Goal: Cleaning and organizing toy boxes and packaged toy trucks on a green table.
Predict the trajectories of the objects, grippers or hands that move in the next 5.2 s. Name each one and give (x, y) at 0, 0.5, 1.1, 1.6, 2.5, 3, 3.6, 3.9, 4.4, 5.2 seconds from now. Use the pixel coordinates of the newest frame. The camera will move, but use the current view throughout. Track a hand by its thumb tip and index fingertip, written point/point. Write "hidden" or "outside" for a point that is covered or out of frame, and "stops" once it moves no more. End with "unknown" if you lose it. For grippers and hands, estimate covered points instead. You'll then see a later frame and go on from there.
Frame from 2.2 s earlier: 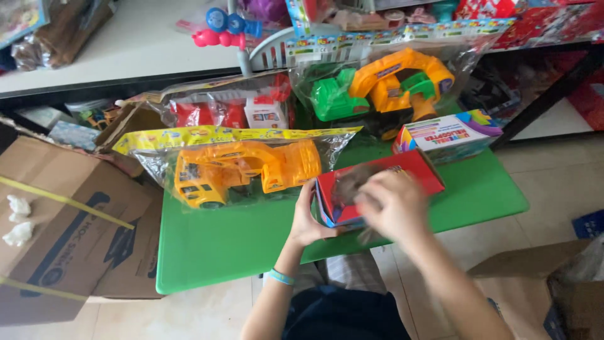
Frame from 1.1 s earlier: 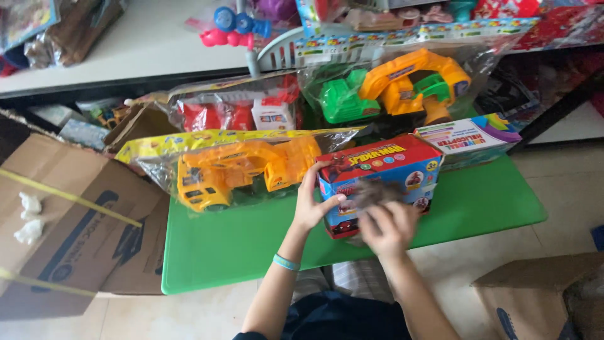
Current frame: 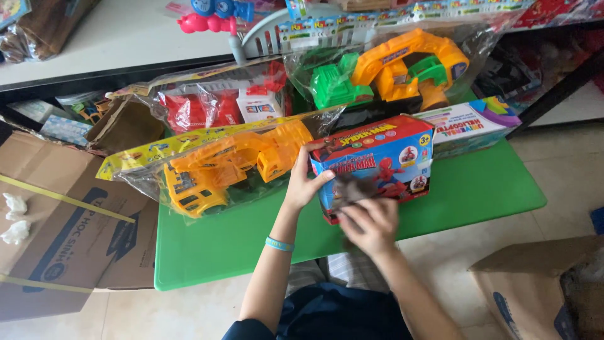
red and blue Spider-Man toy box: (372, 166) (374, 170) (337, 201) (333, 214) (364, 176) (348, 156) (355, 189) (371, 159) (353, 176) (314, 199)
grey-brown cleaning cloth: (353, 193) (357, 206) (411, 171) (399, 167) (400, 238) (391, 229) (378, 142) (340, 182) (375, 149) (371, 179)
left hand: (335, 173)/(322, 147) (343, 185)/(321, 145) (279, 201)/(273, 160) (271, 212)/(269, 175) (337, 244)/(285, 156) (342, 209)/(296, 153) (365, 234)/(311, 171) (365, 229)/(300, 162) (355, 231)/(297, 158) (293, 240)/(260, 179)
right hand: (346, 212)/(349, 206) (347, 222)/(352, 217) (414, 193)/(418, 178) (406, 185)/(412, 169) (413, 203)/(402, 187) (397, 207)/(396, 191) (362, 150)/(377, 120) (336, 203)/(340, 186) (378, 172)/(378, 162) (359, 171)/(360, 160)

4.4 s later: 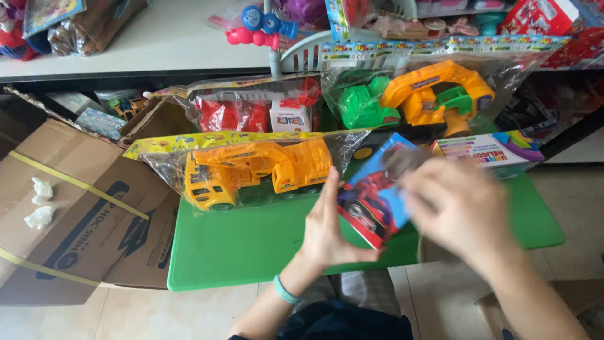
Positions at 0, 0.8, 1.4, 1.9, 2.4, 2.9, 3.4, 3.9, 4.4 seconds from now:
red and blue Spider-Man toy box: (382, 194) (341, 213) (338, 222) (318, 228) (301, 244) (351, 227) (356, 185) (368, 188) (375, 172)
grey-brown cleaning cloth: (408, 170) (397, 198) (410, 204) (390, 231) (358, 273) (380, 240) (367, 207) (349, 199) (350, 181)
left hand: (379, 248)/(329, 172) (318, 252)/(291, 190) (291, 260)/(278, 197) (269, 249)/(240, 225) (283, 244)/(262, 211) (322, 259)/(311, 194) (345, 250)/(313, 191) (336, 208)/(308, 168) (322, 185)/(299, 152)
right hand: (409, 192)/(410, 183) (385, 190)/(388, 179) (412, 185)/(407, 178) (400, 215)/(385, 207) (368, 273)/(355, 260) (385, 241)/(388, 227) (393, 200)/(388, 188) (346, 207)/(349, 194) (358, 192)/(360, 177)

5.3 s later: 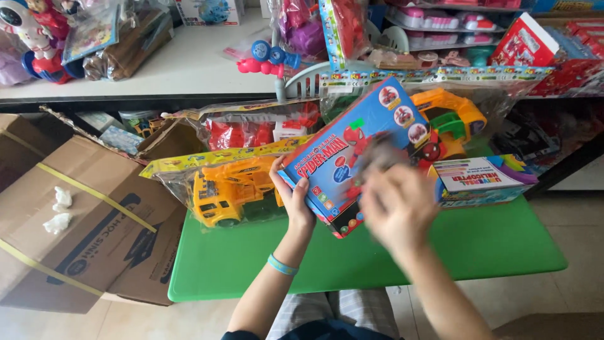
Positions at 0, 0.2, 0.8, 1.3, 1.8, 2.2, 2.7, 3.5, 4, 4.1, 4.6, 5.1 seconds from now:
red and blue Spider-Man toy box: (357, 156) (354, 152) (352, 151) (376, 161) (361, 198) (323, 179) (146, 69) (174, 75) (149, 55) (154, 53) (216, 35) (235, 33)
grey-brown cleaning cloth: (379, 159) (352, 210) (372, 224) (373, 273) (397, 259) (401, 237) stops
flat pink plastic packet: (241, 48) (241, 48) (241, 48) (241, 48) (241, 48) (241, 48) (241, 48) (241, 48) outside outside outside outside
left hand: (303, 180)/(282, 155) (291, 178)/(277, 159) (288, 189)/(309, 168) (313, 199)/(283, 161) (298, 223)/(265, 173) (247, 229)/(201, 173) (88, 111)/(33, 64) (130, 80)/(91, 54) (153, 89)/(103, 67) (160, 86)/(114, 63) (200, 54)/(178, 34) (218, 58)/(190, 37)
right hand: (369, 185)/(371, 175) (358, 227)/(357, 217) (375, 223)/(380, 218) (401, 211)/(393, 193) (401, 220)/(410, 206) (408, 193)/(408, 177) (241, 103)/(247, 72) (242, 69)/(243, 68) outside (144, 6)/(134, 1) (186, 24)/(170, 11) (195, 23)/(192, 20)

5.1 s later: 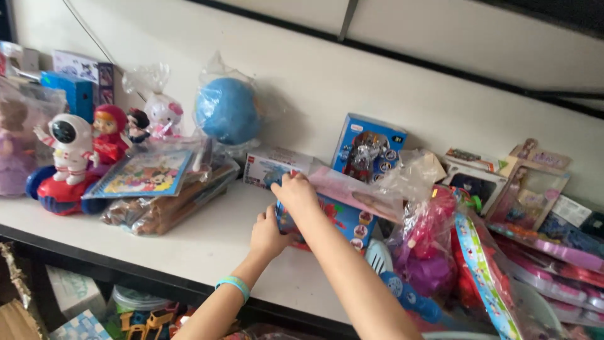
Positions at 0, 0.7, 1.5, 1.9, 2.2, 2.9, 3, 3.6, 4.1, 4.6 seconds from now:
red and blue Spider-Man toy box: (328, 217) (349, 191) (351, 195) (367, 190) stops
flat pink plastic packet: (354, 192) (347, 163) (364, 158) (364, 158) (364, 158) hidden hidden hidden hidden hidden
left hand: (299, 237)/(273, 204) (322, 217)/(321, 198) (324, 201)/(321, 180) (326, 214)/(325, 167) outside/(549, 315) unknown
right hand: (286, 192)/(283, 188) (309, 180)/(315, 174) (309, 188)/(311, 174) (326, 214)/(324, 147) outside unknown

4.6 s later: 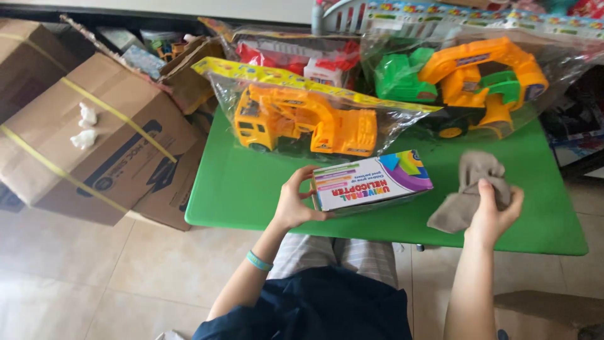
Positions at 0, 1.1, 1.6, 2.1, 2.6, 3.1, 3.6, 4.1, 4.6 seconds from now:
grey-brown cleaning cloth: (472, 189) (309, 149) (320, 157) (317, 164) (338, 172) (312, 170) (397, 164) (394, 166) (419, 168)
Universal Helicopter toy box: (371, 183) (364, 177) (367, 176) (367, 172) (360, 173) (360, 167) (354, 174) (348, 172) (360, 172)
left hand: (333, 212)/(320, 167) (311, 202)/(301, 158) (321, 204)/(303, 159) (321, 204)/(304, 161) (322, 203)/(306, 162) (318, 202)/(302, 161) (326, 207)/(303, 160) (323, 207)/(301, 159) (329, 202)/(312, 157)
right hand: (474, 180)/(489, 179) (309, 169)/(322, 161) (327, 172)/(335, 157) (330, 171)/(333, 170) (344, 178)/(346, 180) (334, 171)/(335, 172) (392, 170)/(398, 168) (382, 169)/(386, 169) (411, 168)/(417, 166)

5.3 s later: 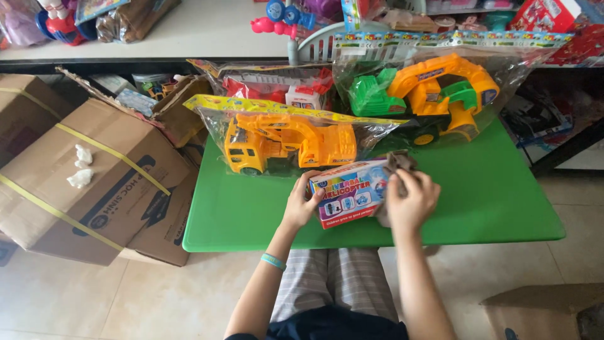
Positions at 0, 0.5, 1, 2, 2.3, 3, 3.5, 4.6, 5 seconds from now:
grey-brown cleaning cloth: (398, 175) (411, 203) (412, 180) (408, 192) (354, 199) (351, 154) (341, 170) (422, 175) (353, 192)
Universal Helicopter toy box: (353, 193) (359, 191) (348, 207) (348, 206) (347, 209) (344, 190) (346, 190) (338, 188) (324, 153)
left hand: (324, 190)/(317, 173) (320, 189)/(313, 173) (306, 202)/(308, 179) (320, 213)/(296, 170) (355, 229)/(325, 176) (364, 212)/(307, 158) (364, 214)/(315, 154) (301, 231)/(282, 184) (296, 206)/(299, 182)
right hand: (390, 180)/(395, 177) (410, 195)/(414, 191) (420, 184)/(423, 176) (411, 194)/(415, 183) (361, 199)/(361, 190) (358, 177)/(360, 171) (356, 186)/(355, 179) (429, 172)/(424, 161) (362, 181)/(365, 178)

